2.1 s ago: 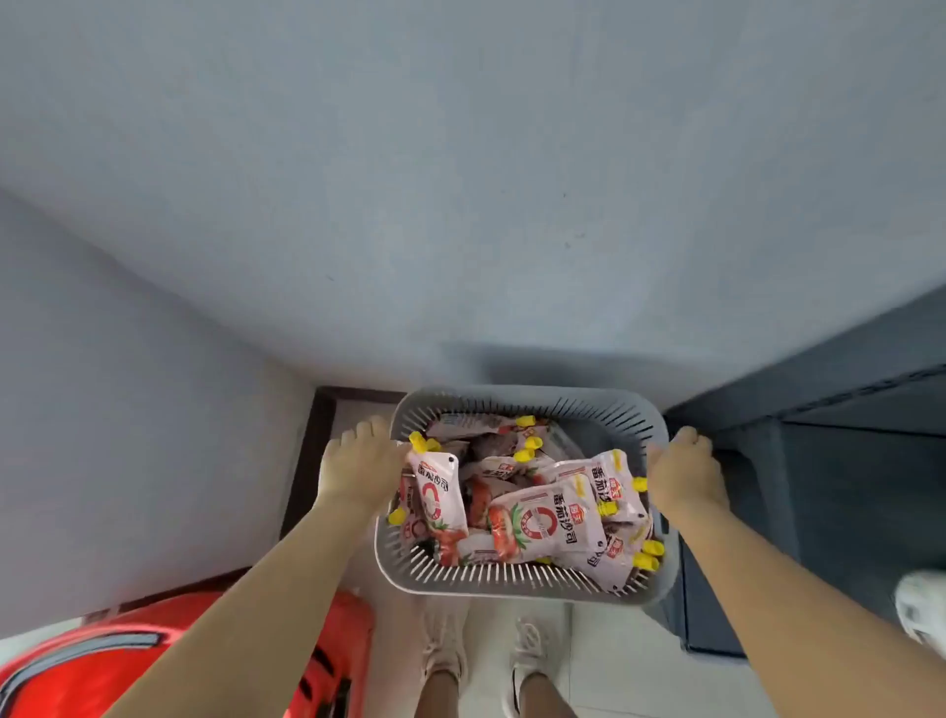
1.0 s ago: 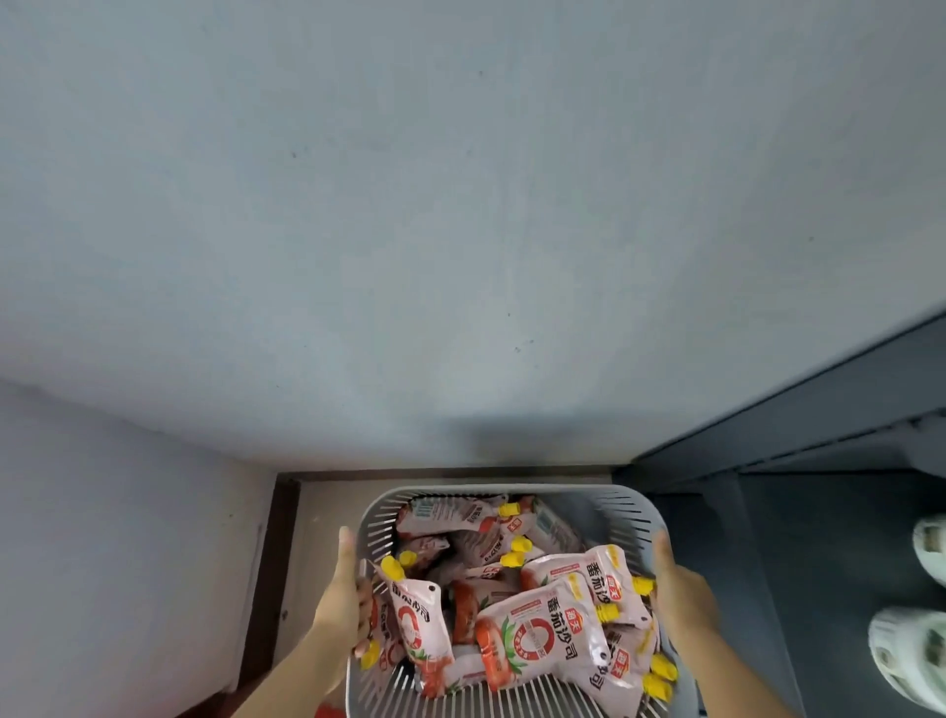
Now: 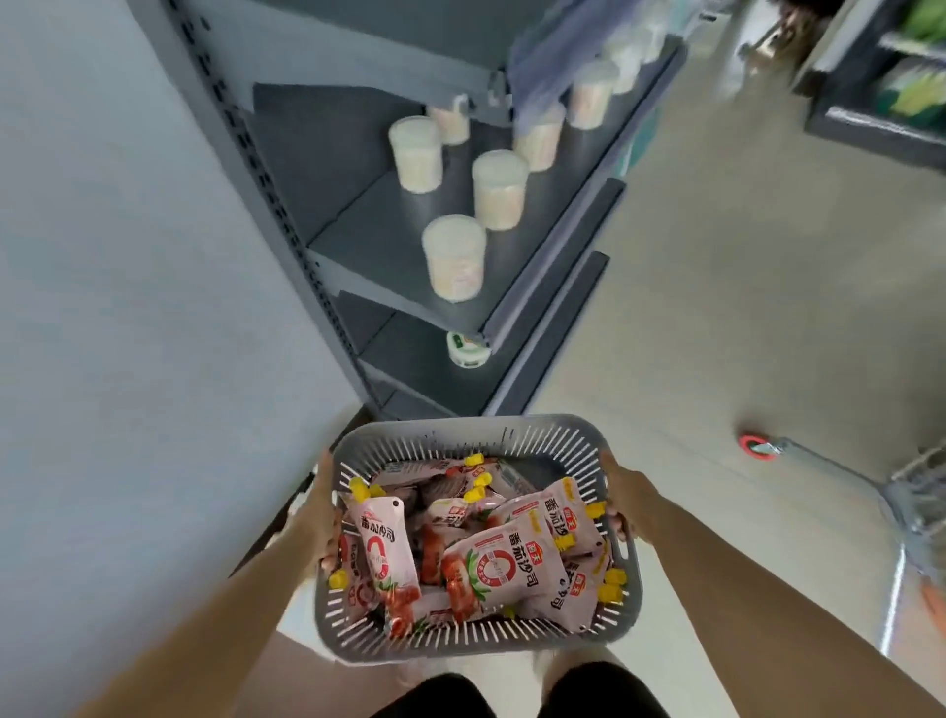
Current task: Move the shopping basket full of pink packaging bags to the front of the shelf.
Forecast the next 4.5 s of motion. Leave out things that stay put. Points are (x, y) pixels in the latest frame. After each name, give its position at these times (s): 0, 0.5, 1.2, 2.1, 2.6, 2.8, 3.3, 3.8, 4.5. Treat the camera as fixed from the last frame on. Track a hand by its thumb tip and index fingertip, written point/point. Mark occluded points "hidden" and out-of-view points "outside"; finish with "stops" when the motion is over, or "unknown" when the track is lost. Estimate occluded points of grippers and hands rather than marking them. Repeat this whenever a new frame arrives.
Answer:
gray plastic basket: (477, 539) (727, 422) (842, 192) outside outside outside outside outside outside
left hand: (333, 450)/(367, 503) (641, 281)/(634, 334) (809, 68)/(786, 104) outside outside outside outside outside outside
right hand: (604, 444)/(609, 496) (891, 392)/(879, 444) outside outside outside outside outside outside outside

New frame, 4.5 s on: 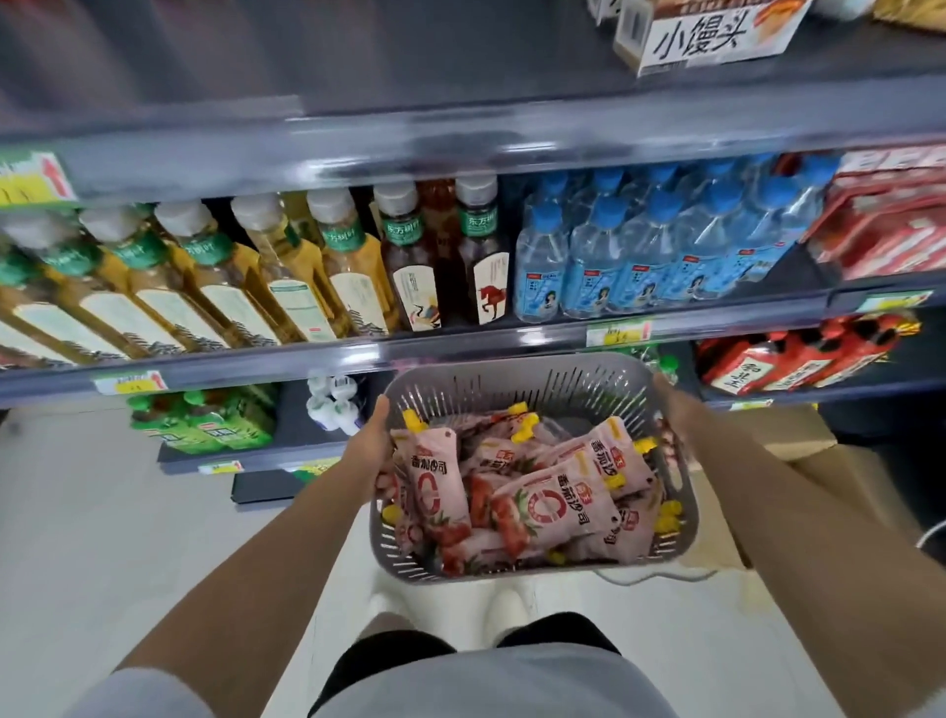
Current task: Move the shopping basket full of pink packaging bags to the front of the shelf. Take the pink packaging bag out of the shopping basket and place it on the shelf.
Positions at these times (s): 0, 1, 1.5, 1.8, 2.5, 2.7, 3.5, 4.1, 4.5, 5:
pink ketchup pouch: (551, 506) (556, 493) (576, 503) (563, 478) (613, 422) (621, 416) (620, 373) (461, 192) outside outside
pink ketchup pouch: (435, 483) (435, 483) (435, 483) (452, 474) (477, 445) (475, 446) (479, 382) outside outside outside
left hand: (389, 390)/(413, 442) (374, 395)/(388, 443) (374, 432)/(361, 427) (411, 454)/(391, 427) (488, 502)/(469, 436) (494, 502)/(438, 436) (457, 475)/(420, 370) outside outside outside
right hand: (656, 364)/(647, 407) (526, 446)/(614, 453) (480, 471)/(548, 502) (500, 460)/(553, 487) (550, 453)/(625, 429) (546, 451)/(623, 403) (521, 449)/(595, 376) (53, 339)/(149, 157) outside outside

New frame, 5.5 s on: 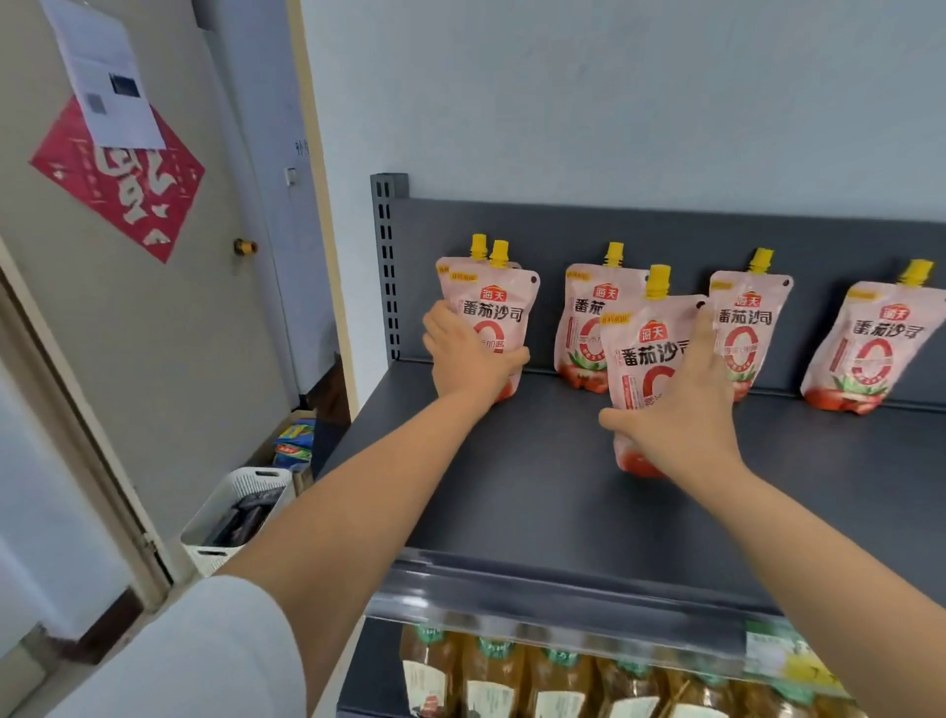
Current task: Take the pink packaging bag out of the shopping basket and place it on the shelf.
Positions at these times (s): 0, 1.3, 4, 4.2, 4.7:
pink ketchup pouch: (652, 378) (454, 364) hidden hidden hidden
pink ketchup pouch: (489, 326) (473, 291) stops
left hand: (527, 349)/(456, 310) (448, 423)/(457, 345) outside outside outside
right hand: (603, 411)/(701, 301) (435, 393)/(534, 296) outside outside outside

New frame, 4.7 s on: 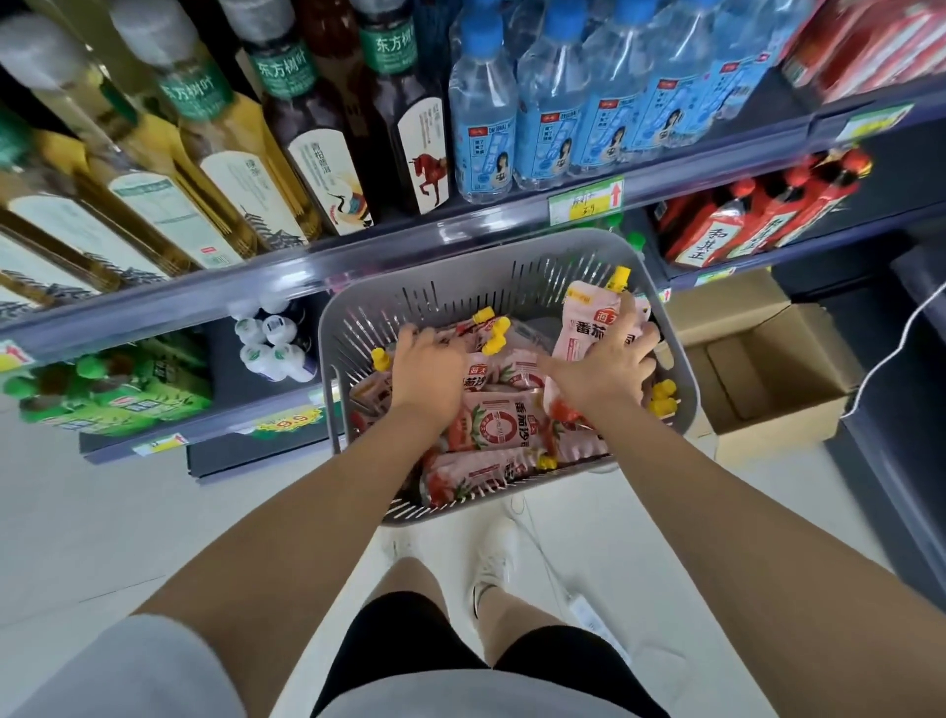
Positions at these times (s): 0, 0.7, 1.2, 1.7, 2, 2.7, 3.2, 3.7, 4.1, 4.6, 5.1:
pink ketchup pouch: (591, 340) (585, 350) (575, 362) (572, 368) (591, 360) outside hidden hidden hidden hidden outside
pink ketchup pouch: (461, 370) (464, 387) (451, 400) (457, 397) (481, 380) outside hidden outside outside outside outside
left hand: (448, 368)/(453, 350) (456, 331)/(453, 343) (499, 384)/(488, 331) (460, 449)/(474, 345) (502, 430)/(499, 292) unknown
right hand: (531, 351)/(627, 293) (533, 357)/(617, 301) (526, 377)/(601, 320) (529, 383)/(598, 320) (539, 366)/(621, 301) outside unknown

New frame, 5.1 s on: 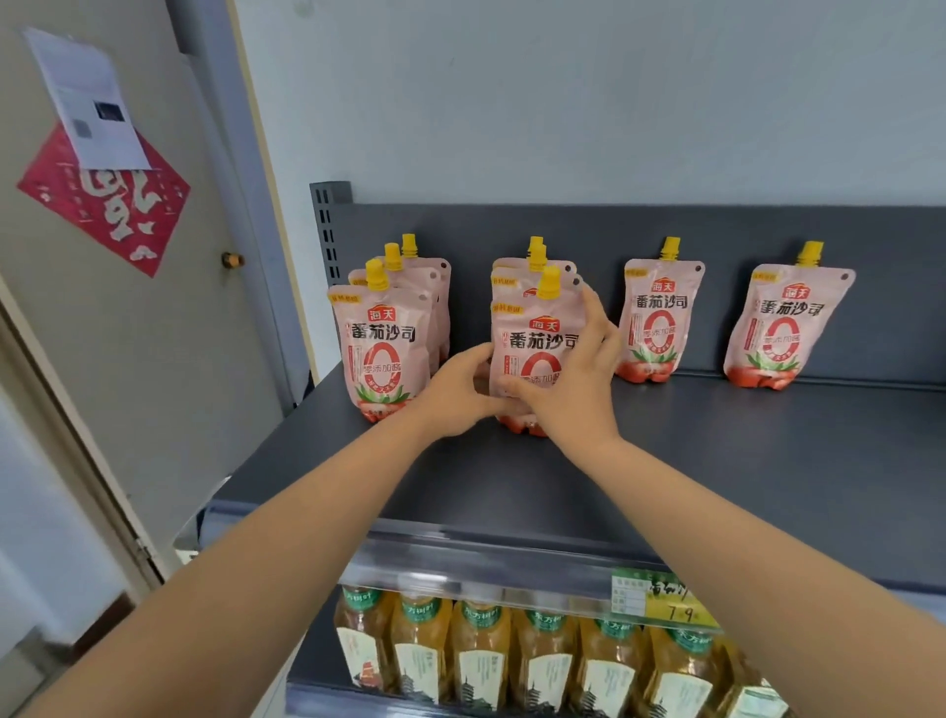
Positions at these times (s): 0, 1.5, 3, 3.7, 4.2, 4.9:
pink ketchup pouch: (540, 355) (540, 376) stops
left hand: (523, 407)/(522, 360) outside outside outside outside outside
right hand: (504, 378)/(583, 287) outside outside outside outside outside

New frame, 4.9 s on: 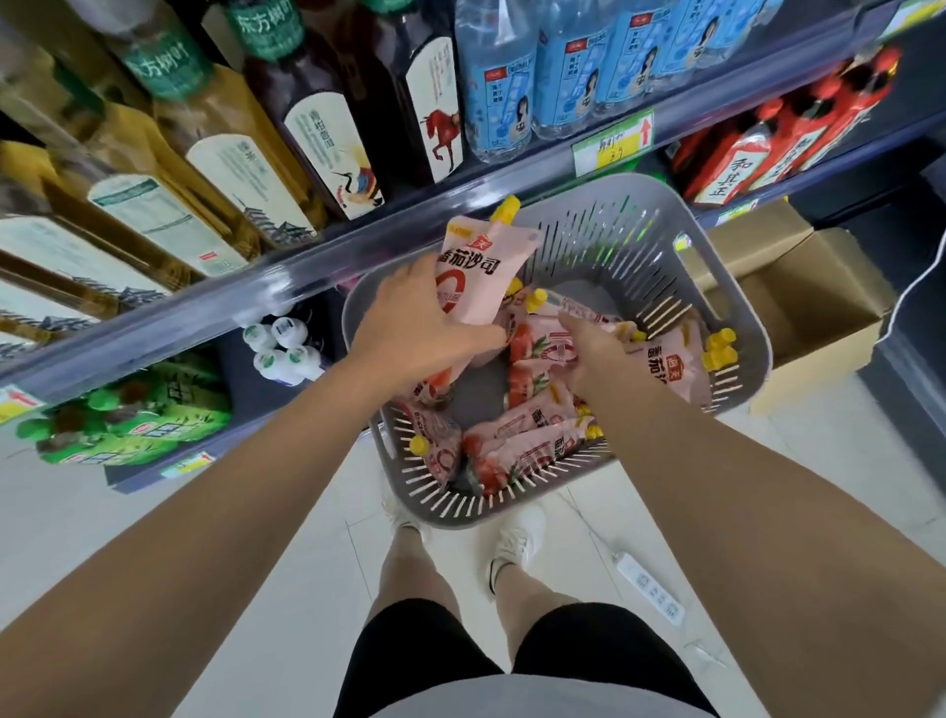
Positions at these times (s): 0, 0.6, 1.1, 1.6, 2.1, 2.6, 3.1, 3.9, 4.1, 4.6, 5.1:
pink ketchup pouch: (466, 293) (489, 302) (484, 325) (490, 323) (471, 302) (434, 302) outside hidden hidden hidden hidden
pink ketchup pouch: (562, 338) (567, 338) (570, 337) (574, 320) (572, 302) (650, 268) (527, 330) hidden hidden hidden hidden
left hand: (507, 334)/(458, 267) (523, 351)/(478, 275) (513, 373)/(472, 299) (520, 373)/(470, 293) (516, 353)/(467, 274) (482, 352)/(428, 276) (154, 554)/outside unknown
right hand: (548, 311)/(569, 333) (574, 309)/(586, 323) (569, 314)/(603, 321) (548, 299)/(573, 309) (518, 324)/(572, 295) (611, 266)/(668, 240) (426, 333)/(573, 217) unknown

